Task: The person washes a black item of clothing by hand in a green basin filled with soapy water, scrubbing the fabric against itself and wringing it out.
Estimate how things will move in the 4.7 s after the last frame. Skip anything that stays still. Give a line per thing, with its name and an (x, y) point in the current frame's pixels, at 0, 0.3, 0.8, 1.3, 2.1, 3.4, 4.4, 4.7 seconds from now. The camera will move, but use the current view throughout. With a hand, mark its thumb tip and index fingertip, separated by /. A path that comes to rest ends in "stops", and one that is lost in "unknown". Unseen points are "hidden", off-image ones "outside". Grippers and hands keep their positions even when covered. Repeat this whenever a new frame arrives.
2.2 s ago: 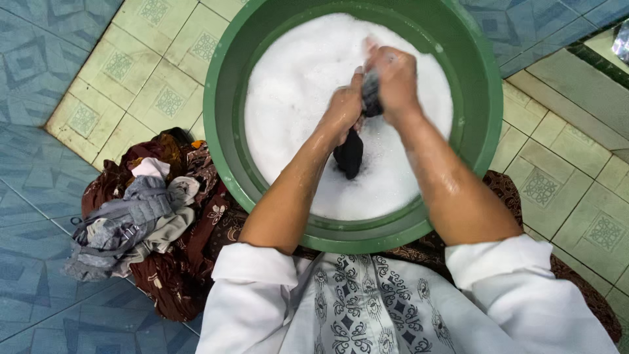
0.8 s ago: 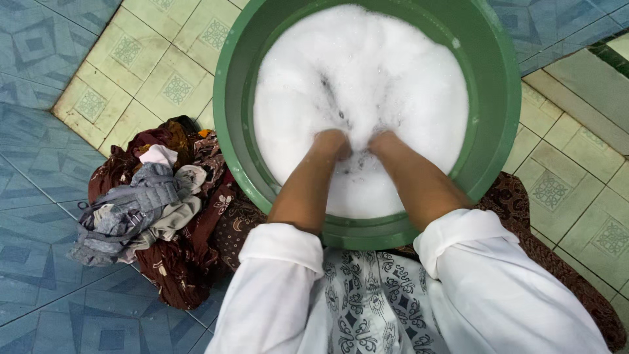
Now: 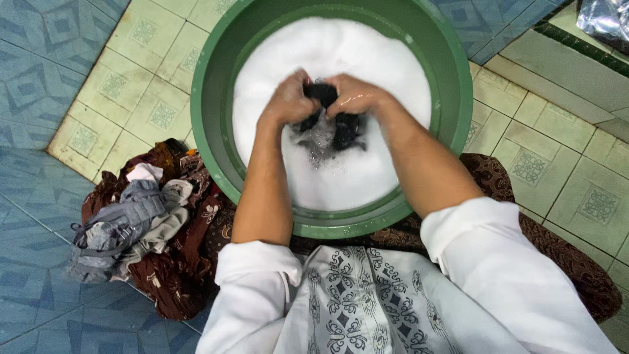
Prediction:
black garment: (328, 110) (329, 103) (329, 88) (332, 118) (334, 98) (311, 89) (324, 79) (327, 76)
left hand: (314, 105)/(308, 87) (334, 151)/(331, 140) (311, 75)/(311, 49) (321, 128)/(319, 116) (312, 72)/(316, 54) (280, 71)/(277, 44) (346, 130)/(328, 130) (305, 47)/(346, 67)
right hand: (331, 119)/(324, 101) (334, 134)/(338, 129) (343, 93)/(327, 65) (343, 131)/(338, 124) (335, 91)/(333, 63) (337, 128)/(331, 124) (372, 100)/(372, 99) (332, 73)/(329, 71)

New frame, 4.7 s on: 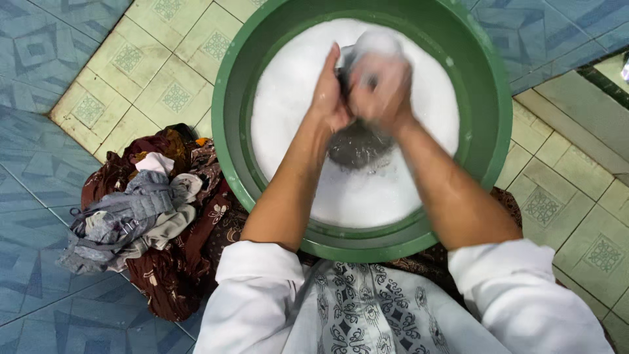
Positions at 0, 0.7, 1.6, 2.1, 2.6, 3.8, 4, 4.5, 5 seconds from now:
black garment: (354, 79) (355, 79) (362, 101) (371, 117) (371, 101) (380, 97) (364, 116) (314, 82) (351, 126)
left hand: (334, 45)/(373, 71) (350, 59)/(353, 54) (333, 27)/(375, 39) (380, 70)/(382, 87) (355, 36)/(381, 41) (370, 58)/(383, 102) (367, 65)/(383, 81) (259, 14)/(261, 20) (340, 132)/(332, 103)
right hand: (360, 77)/(358, 74) (379, 38)/(373, 54) (387, 53)/(391, 19) (379, 36)/(379, 45) (396, 42)/(389, 22) (405, 16)/(380, 40) (372, 53)/(383, 59) (339, 133)/(340, 120) (367, 133)/(367, 120)

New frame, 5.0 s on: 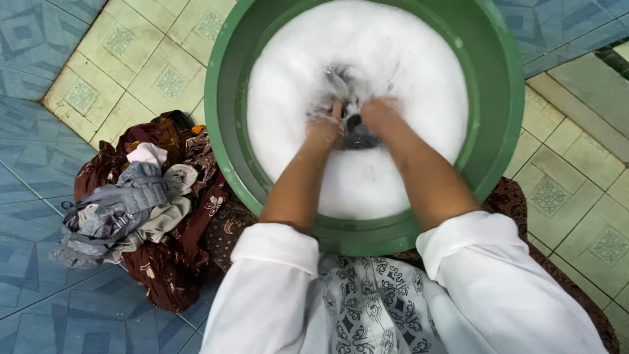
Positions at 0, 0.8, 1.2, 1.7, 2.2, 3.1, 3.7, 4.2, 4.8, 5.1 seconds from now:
black garment: (354, 120) (378, 66) (350, 111) (354, 106) (348, 102) (372, 115) (371, 124) (370, 132) (366, 122) (365, 119)
left hand: (342, 126)/(333, 97) (370, 65)/(364, 33) (347, 120)/(340, 95) (356, 110)/(360, 93) (342, 90)/(340, 78) (352, 132)/(351, 110) (329, 160)/(331, 155) (337, 146)/(367, 119) (342, 156)/(342, 149) (354, 121)/(357, 112)
right hand: (369, 127)/(370, 114) (388, 66)/(386, 30) (360, 128)/(364, 125) (362, 112)/(370, 99) (354, 115)/(356, 101) (394, 128)/(381, 100) (375, 163)/(373, 154) (412, 145)/(373, 127) (366, 148)/(372, 145) (376, 129)/(358, 119)

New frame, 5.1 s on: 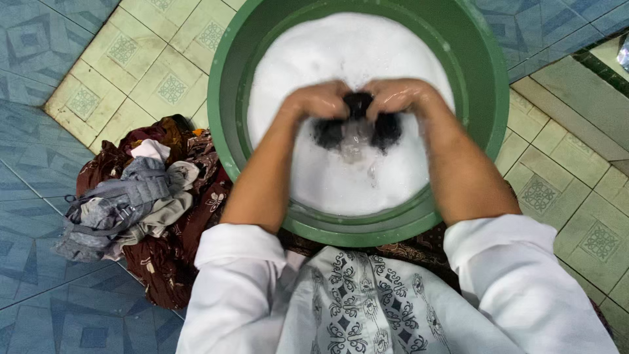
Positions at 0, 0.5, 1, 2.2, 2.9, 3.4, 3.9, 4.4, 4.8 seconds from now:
black garment: (358, 112) (349, 124) (360, 154) (355, 121) (347, 122) (357, 118) (349, 126) (368, 133) (369, 101)
left hand: (347, 113)/(350, 107) (337, 123)/(334, 86) (343, 143)/(340, 143) (346, 134)/(346, 126) (337, 133)/(332, 125) (345, 120)/(347, 114) (341, 119)/(336, 104) (353, 142)/(350, 123) (359, 81)/(353, 63)
right hand: (368, 120)/(351, 113) (363, 129)/(353, 108) (371, 146)/(376, 139) (361, 132)/(363, 131) (358, 126)/(352, 114) (352, 104)/(348, 103) (357, 132)/(351, 110) (362, 135)/(365, 125) (393, 99)/(370, 63)

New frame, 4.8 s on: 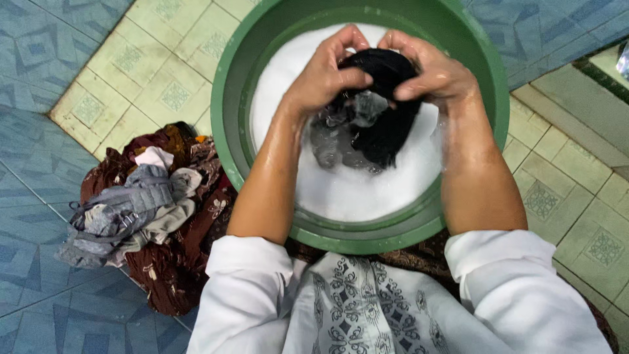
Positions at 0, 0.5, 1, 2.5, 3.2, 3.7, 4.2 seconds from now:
black garment: (375, 98) (377, 103) (378, 108) (356, 129) (369, 93) (370, 97) (371, 101)
left hand: (366, 78)/(361, 60) (346, 155)/(344, 150) (368, 108)/(372, 99) (342, 152)/(343, 142) (355, 95)/(353, 84) (340, 158)/(337, 146) (337, 101)/(366, 77)
right hand: (399, 97)/(378, 61) (364, 147)/(368, 147) (394, 103)/(379, 99) (361, 142)/(359, 133) (399, 93)/(384, 74) (359, 142)/(359, 126) (400, 99)/(368, 80)

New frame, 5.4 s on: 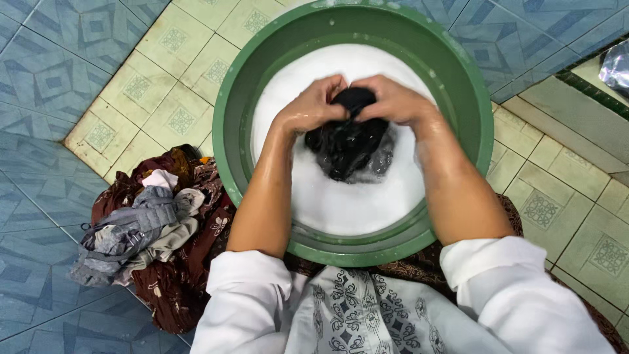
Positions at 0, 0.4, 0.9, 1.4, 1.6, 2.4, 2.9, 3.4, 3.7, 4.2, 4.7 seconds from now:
black garment: (349, 130) (355, 118) (364, 98) (357, 148) (355, 159) (354, 149) (354, 112) (364, 159) (355, 143) (338, 67) (350, 127)
left hand: (349, 117)/(348, 99) (345, 176)/(341, 165) (349, 107)/(347, 87) (339, 175)/(337, 161) (345, 164)/(344, 153) (335, 165)/(329, 153) (340, 108)/(341, 96) (331, 159)/(327, 146) (350, 143)/(351, 131) (329, 70)/(330, 33) (349, 176)/(329, 133)
right hand: (361, 120)/(349, 106) (361, 166)/(361, 158) (381, 95)/(373, 80) (363, 163)/(362, 158) (363, 154)/(361, 149) (366, 158)/(365, 149) (368, 96)/(366, 81) (350, 152)/(355, 141) (350, 141)/(349, 129) (348, 122)/(334, 92) (369, 120)/(355, 100)

